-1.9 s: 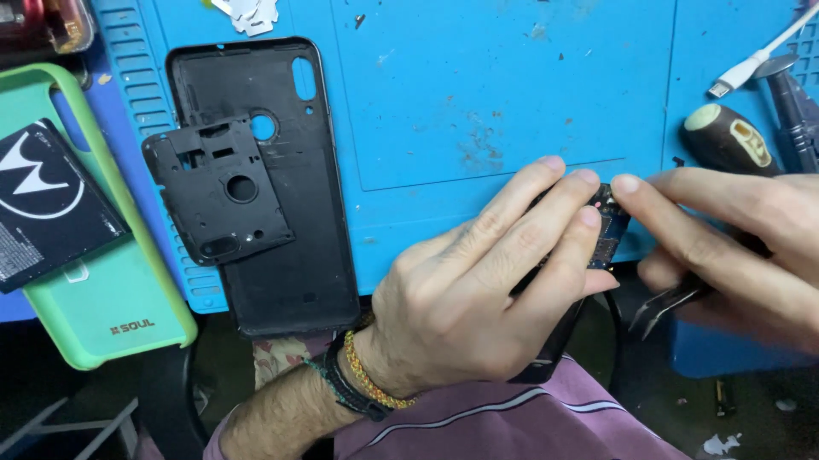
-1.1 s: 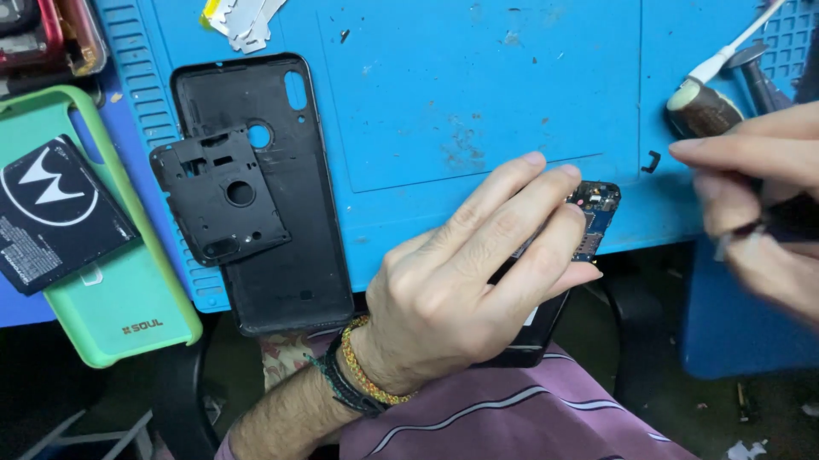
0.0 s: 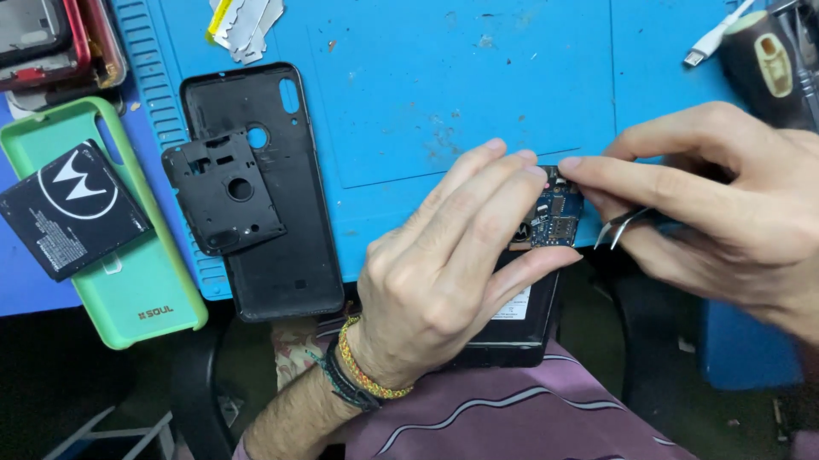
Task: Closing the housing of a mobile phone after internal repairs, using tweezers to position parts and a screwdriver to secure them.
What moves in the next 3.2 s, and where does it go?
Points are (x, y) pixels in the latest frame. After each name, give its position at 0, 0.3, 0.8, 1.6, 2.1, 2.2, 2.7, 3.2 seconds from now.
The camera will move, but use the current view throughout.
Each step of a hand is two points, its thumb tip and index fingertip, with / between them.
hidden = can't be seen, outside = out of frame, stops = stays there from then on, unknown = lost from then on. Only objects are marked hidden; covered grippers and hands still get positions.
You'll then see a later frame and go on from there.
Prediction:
opened black phone with exposed circuit board: (518, 264) (514, 262) (515, 267) (513, 258) (508, 255) stops
black curved-tip tweezers: (649, 213) (647, 235) (659, 246) (696, 130) (676, 125) (676, 124) (670, 119) (666, 126)
left hand: (577, 250)/(536, 176) (574, 250)/(542, 183) (577, 251)/(539, 198) (560, 250)/(547, 196) (552, 247)/(543, 196) (551, 247)/(544, 195) (551, 250)/(545, 194) (543, 250)/(541, 197)
right hand: (598, 184)/(570, 154) (597, 184)/(566, 166) (615, 197)/(569, 166) (580, 165)/(568, 161) (576, 176)/(570, 174) (582, 174)/(570, 170) (576, 177)/(572, 171) (574, 182)/(576, 182)

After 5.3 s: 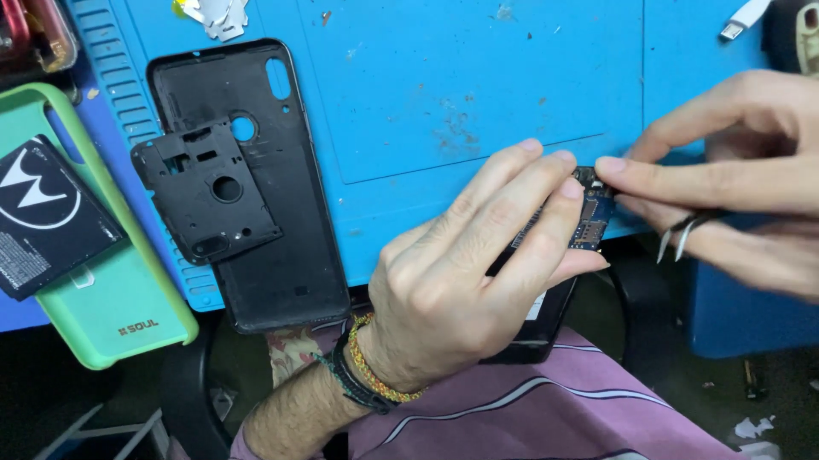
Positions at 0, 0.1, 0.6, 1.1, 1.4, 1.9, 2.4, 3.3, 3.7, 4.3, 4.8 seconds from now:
opened black phone with exposed circuit board: (543, 263) (542, 265) (561, 251) (564, 249) (572, 252) (574, 257) (574, 261) (563, 303) (549, 278) (540, 278) (541, 279)
black curved-tip tweezers: (704, 220) (699, 232) (712, 210) (703, 201) (705, 200) (706, 203) (707, 203) (681, 177) (646, 159) (638, 159) (629, 156)
left hand: (607, 248)/(575, 189) (607, 250)/(573, 192) (608, 252)/(587, 194) (606, 238)/(597, 163) (643, 247)/(611, 170) (657, 249)/(616, 182) (642, 203)/(619, 163) (593, 298)/(582, 215) (579, 271)/(570, 173) (575, 264)/(558, 171) (576, 267)/(558, 174)
right hand: (630, 205)/(585, 167) (633, 204)/(586, 166) (617, 227)/(613, 167) (600, 215)/(612, 172) (599, 210)/(616, 169) (599, 217)/(608, 174) (598, 216)/(605, 170) (686, 224)/(660, 124) (695, 172)/(660, 146) (680, 163)/(656, 145) (684, 169)/(644, 145)

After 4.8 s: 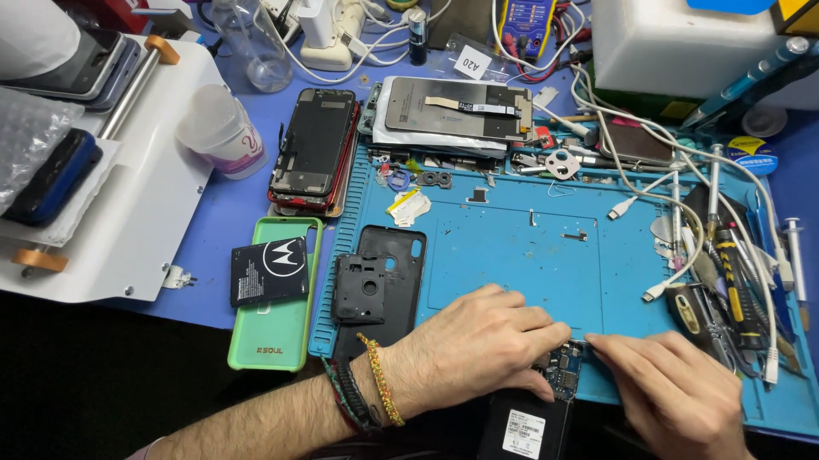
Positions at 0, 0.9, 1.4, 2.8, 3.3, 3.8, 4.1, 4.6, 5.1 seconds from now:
opened black phone with exposed circuit board: (532, 405) (535, 405) (534, 407) (549, 392) (545, 391) (542, 396) (540, 399) (536, 406) (515, 415)
black curved-tip tweezers: (586, 342) (586, 344) (586, 343) (596, 353) (592, 349) (595, 350) (644, 350) (647, 354) hidden
left hand: (554, 402)/(549, 342) (556, 404)/(551, 341) (557, 402)/(552, 340) (559, 397)/(560, 340) (556, 396)/(560, 334) (552, 399)/(561, 335) (555, 390)/(558, 340) (556, 391)/(543, 345) (545, 345)/(532, 359)
right hand: (614, 357)/(593, 339) (618, 361)/(598, 338) (614, 359)/(595, 339) (607, 354)/(599, 341) (605, 353)/(597, 340) (607, 352)/(600, 342) (654, 370)/(643, 337) (653, 367)/(650, 334) unknown

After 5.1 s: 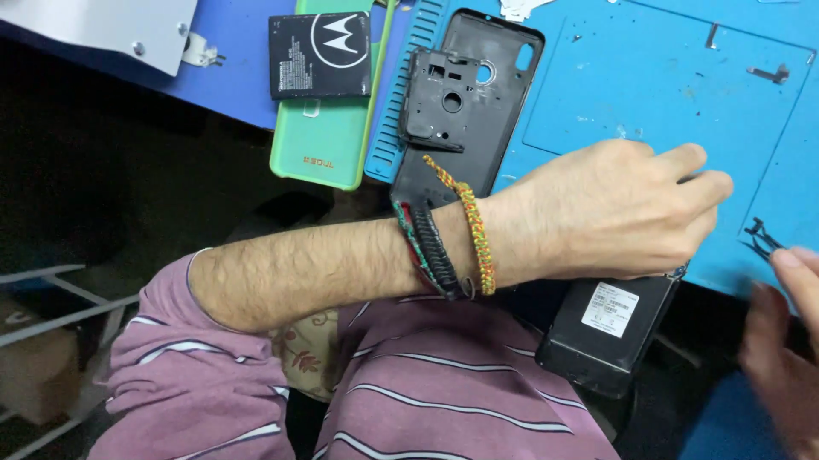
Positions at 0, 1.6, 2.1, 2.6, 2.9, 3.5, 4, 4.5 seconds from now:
opened black phone with exposed circuit board: (622, 284) (677, 199) (668, 185) (664, 190) (660, 179) (662, 202) (655, 203) (664, 209)
black plastic motherboard cover with cutouts: (439, 101) (439, 101) (439, 101) (439, 101) (439, 101) (439, 101) (452, 93) (512, 110)
left hand: (690, 212)/(659, 227) (618, 238)/(576, 149) (580, 214)/(540, 128) (588, 237)/(568, 134) (602, 196)/(569, 139) (588, 256)/(565, 139) (432, 154)/(461, 32) (493, 171)/(559, 28)

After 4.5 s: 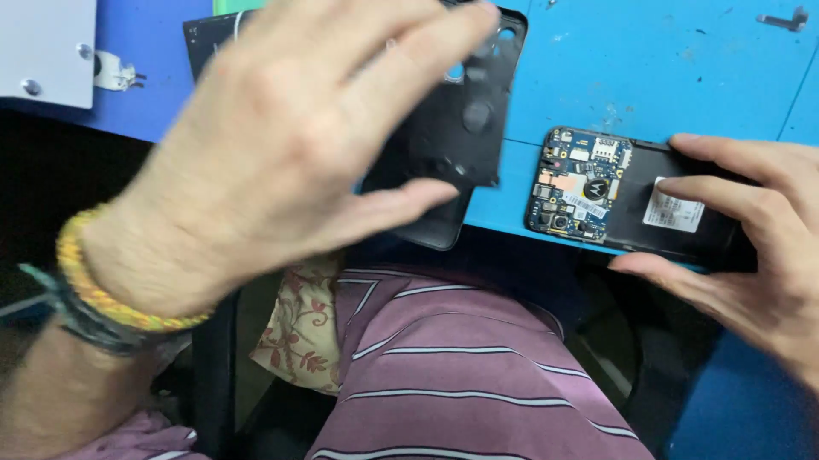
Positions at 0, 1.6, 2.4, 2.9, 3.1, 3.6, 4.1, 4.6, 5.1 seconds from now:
opened black phone with exposed circuit board: (646, 198) (664, 187) (655, 180) (643, 167) (644, 168) (647, 172) (653, 173) (650, 175) (650, 179)
black plastic motherboard cover with cutouts: (458, 109) hidden (435, 117) (440, 104) stops
right hand: (623, 266)/(677, 175) (614, 256)/(617, 241) (599, 246)/(599, 229) (593, 241)/(598, 224) (595, 239)/(599, 226) (605, 260)/(600, 240) (623, 245)/(614, 222) (633, 225)/(625, 200) (636, 219)/(620, 205)

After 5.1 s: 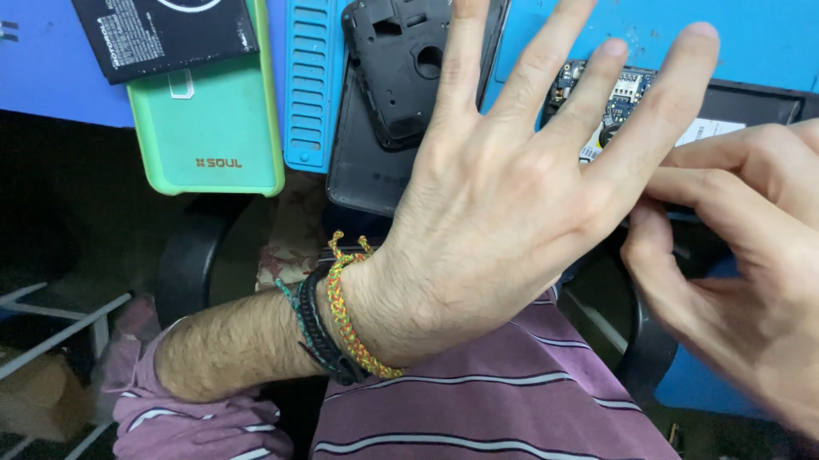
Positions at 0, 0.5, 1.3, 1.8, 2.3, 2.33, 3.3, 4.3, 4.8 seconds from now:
left hand: (639, 103)/(693, 40) (660, 92)/(726, 15) (625, 87)/(724, 9) (613, 120)/(683, 38) (605, 110)/(685, 28) (605, 109)/(685, 28) (601, 105)/(705, 15) (601, 130)/(696, 34) (524, 138)/outside
right hand: (649, 188)/(632, 173) (642, 195)/(633, 178) (682, 204)/(693, 187) (627, 207)/(637, 173) (624, 209)/(628, 185) (620, 210)/(626, 184) (654, 234)/(621, 209) (635, 216)/(614, 186) (719, 242)/(714, 187)

